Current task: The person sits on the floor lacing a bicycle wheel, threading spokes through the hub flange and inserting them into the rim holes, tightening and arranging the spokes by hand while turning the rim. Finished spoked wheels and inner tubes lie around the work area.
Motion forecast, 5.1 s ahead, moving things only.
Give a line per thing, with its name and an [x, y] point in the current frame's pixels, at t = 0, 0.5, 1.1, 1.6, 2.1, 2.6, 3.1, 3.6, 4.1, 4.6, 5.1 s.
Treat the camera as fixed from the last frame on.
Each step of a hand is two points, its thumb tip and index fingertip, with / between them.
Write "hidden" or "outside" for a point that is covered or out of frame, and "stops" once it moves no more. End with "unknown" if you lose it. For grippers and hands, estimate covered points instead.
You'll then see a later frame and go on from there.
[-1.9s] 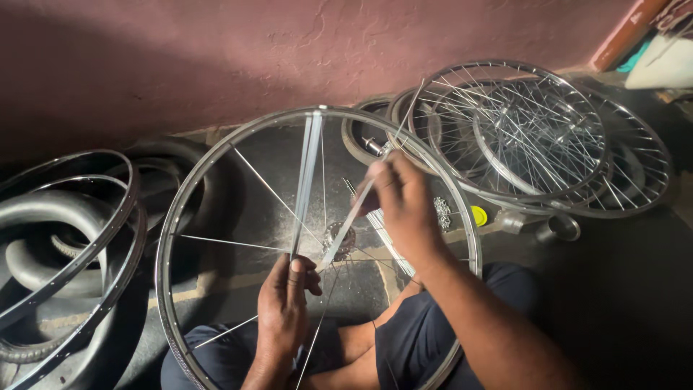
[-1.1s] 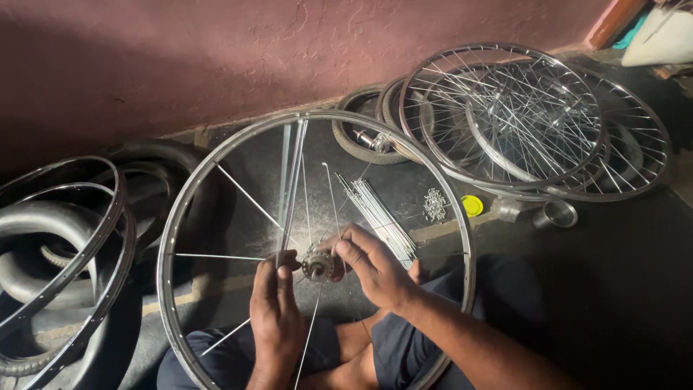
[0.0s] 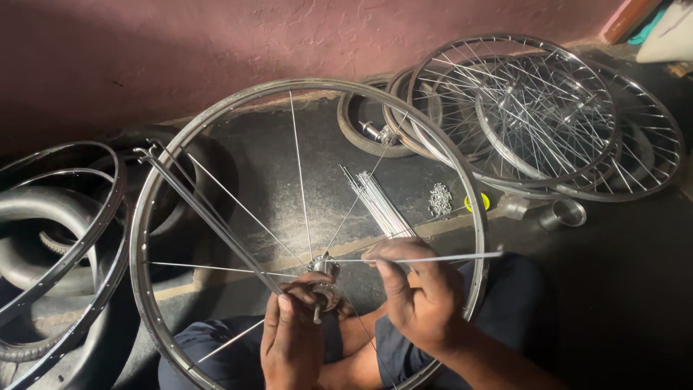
small bunch of steel spokes: [212, 220] [214, 220] [280, 214] [396, 140] [409, 199] [413, 218] [416, 224] stops
single steel spoke: hidden hidden hidden hidden hidden hidden hidden hidden [422, 204] [490, 138] [365, 216]
left hand: [281, 298]/[309, 297] [286, 298]/[312, 292] [307, 310]/[330, 297] [293, 314]/[307, 284] [328, 334]/[306, 302] [319, 333]/[300, 302] [300, 295]/[293, 280] [295, 286]/[291, 273] [296, 274]/[293, 264] [296, 262]/[297, 258] [296, 262]/[296, 260]
right hand: [382, 260]/[387, 250] [354, 277]/[343, 260] [289, 293]/[287, 276] [373, 192]/[365, 197] [466, 164]/[465, 170] [410, 219]/[410, 219] [457, 141]/[434, 157] [417, 229]/[426, 221] [435, 210]/[434, 208] [440, 179]/[448, 173] [343, 236]/[341, 230]

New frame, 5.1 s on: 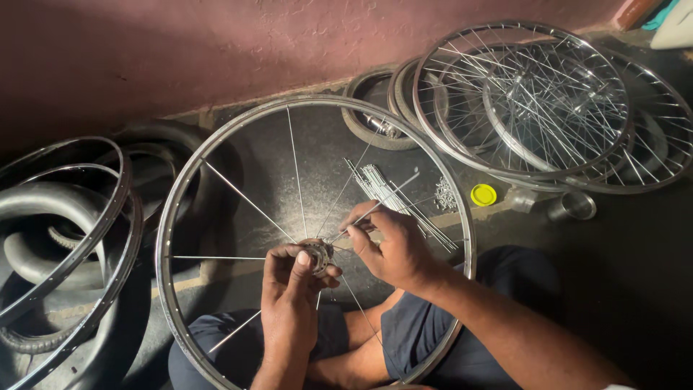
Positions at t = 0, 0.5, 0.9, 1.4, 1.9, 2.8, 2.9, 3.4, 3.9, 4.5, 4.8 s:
partly laced silver bicycle wheel: [316, 247] [316, 247] [313, 247] [322, 205] [311, 150] [283, 157] [281, 157] [251, 179] [242, 177] [237, 178] [248, 181]
single steel spoke: [374, 208] [356, 233] hidden hidden hidden hidden hidden hidden hidden hidden hidden
left hand: [303, 255]/[303, 253] [304, 256]/[303, 253] [303, 258]/[303, 255] [286, 261]/[282, 238] [276, 202]/[279, 192] [250, 217]/[257, 185] [264, 236]/[263, 186] [264, 247]/[212, 200] [244, 266]/[191, 213] [236, 269]/[190, 213] [251, 283]/[210, 218]
right hand: [351, 229]/[349, 223] [337, 244]/[334, 236] [387, 189]/[385, 176] [449, 134]/[446, 129] [391, 193]/[408, 175] [286, 246]/[311, 208] [280, 254]/[291, 224] [331, 221]/[336, 201] [290, 210]/[294, 189] [289, 216]/[296, 212] [273, 228]/[287, 238]

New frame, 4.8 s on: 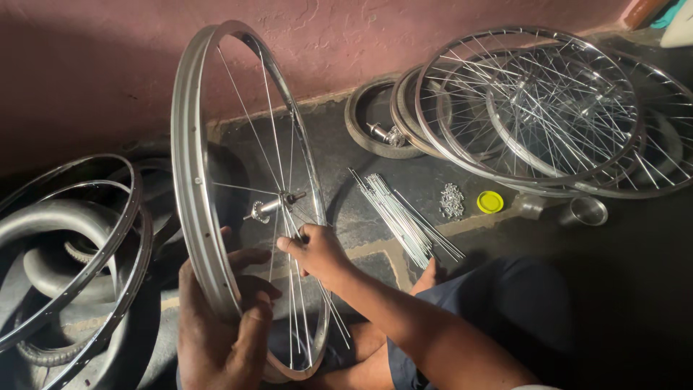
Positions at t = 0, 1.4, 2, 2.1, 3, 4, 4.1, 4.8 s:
partly laced silver bicycle wheel: [252, 200] [264, 197] stops
left hand: [256, 301]/[217, 237] [272, 313]/[240, 248] [274, 322]/[245, 250] [278, 318]/[248, 251] [277, 319]/[251, 254] [279, 323]/[247, 255] stops
right hand: [279, 241]/[294, 251] [300, 230]/[308, 225] [289, 224]/[306, 227] [292, 222]/[309, 229] [309, 219]/[310, 226] [299, 218]/[303, 224] [300, 218]/[305, 224] [314, 224]/[314, 225]

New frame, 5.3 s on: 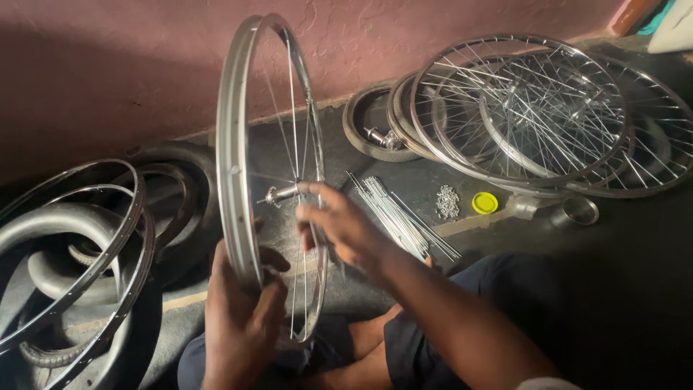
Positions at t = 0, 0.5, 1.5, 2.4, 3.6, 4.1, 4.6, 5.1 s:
partly laced silver bicycle wheel: [272, 184] [275, 197] [283, 204] [277, 205] [264, 214] [258, 207] [269, 207] [277, 203]
left hand: [276, 280]/[255, 227] [260, 98]/[241, 67] [245, 67]/[251, 67] [230, 121]/[243, 110] [217, 52]/[246, 67] [204, 68]/[232, 78] [212, 94]/[235, 100] [267, 159]/[276, 146]
right hand: [302, 207]/[297, 201] [317, 149]/[324, 144] [321, 177]/[328, 180] [276, 154]/[272, 149] [336, 198]/[336, 172] [437, 211]/[435, 210] [434, 205]/[430, 203] [419, 193]/[420, 189]

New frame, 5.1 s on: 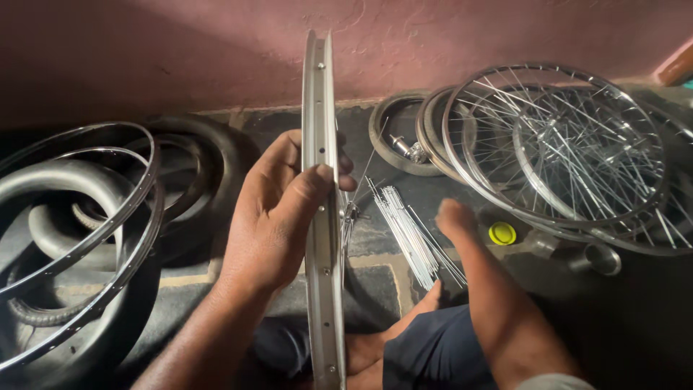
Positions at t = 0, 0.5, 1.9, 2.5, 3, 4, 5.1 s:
partly laced silver bicycle wheel: [325, 217] [319, 240] [305, 252] [312, 248] [316, 247] [316, 242] [303, 224]
left hand: [324, 169]/[333, 154] [317, 181]/[322, 169] [283, 180]/[316, 163] [313, 177]/[325, 173] [302, 177]/[326, 160] [300, 182]/[312, 154] [290, 183]/[281, 147]
right hand: [438, 211]/[440, 208] [363, 177]/[359, 151] [294, 173]/[305, 144] [306, 184]/[323, 156] [305, 188]/[316, 164] [289, 173]/[307, 162] [324, 166]/[329, 167]

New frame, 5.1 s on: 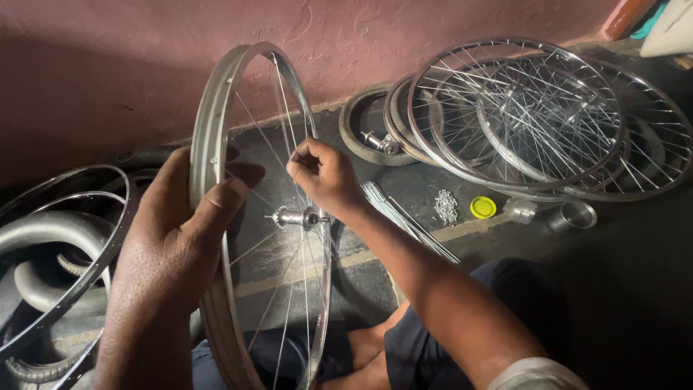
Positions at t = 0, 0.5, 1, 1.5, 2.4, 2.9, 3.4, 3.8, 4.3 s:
partly laced silver bicycle wheel: [263, 222] [274, 228] [276, 220] [277, 211] [292, 198] [309, 209] [330, 219] [323, 231] [327, 230]
small metal spoke nipple: hidden hidden hidden hidden hidden [413, 175] [334, 125] [305, 151] hidden
left hand: [239, 185]/[231, 154] [256, 215]/[251, 179] [245, 245]/[223, 208] [221, 97]/[261, 111] [246, 118]/[274, 139] [301, 168]/[309, 141] [330, 175]/[334, 155] [326, 176]/[327, 156] [324, 175]/[326, 155]
right hand: [290, 169]/[294, 168] [269, 170]/[267, 164] [270, 175]/[277, 162] [294, 211]/[302, 173] [440, 207]/[438, 203] [409, 178]/[407, 171] [342, 136]/[340, 116] [312, 142]/[321, 130] [311, 152]/[320, 136]

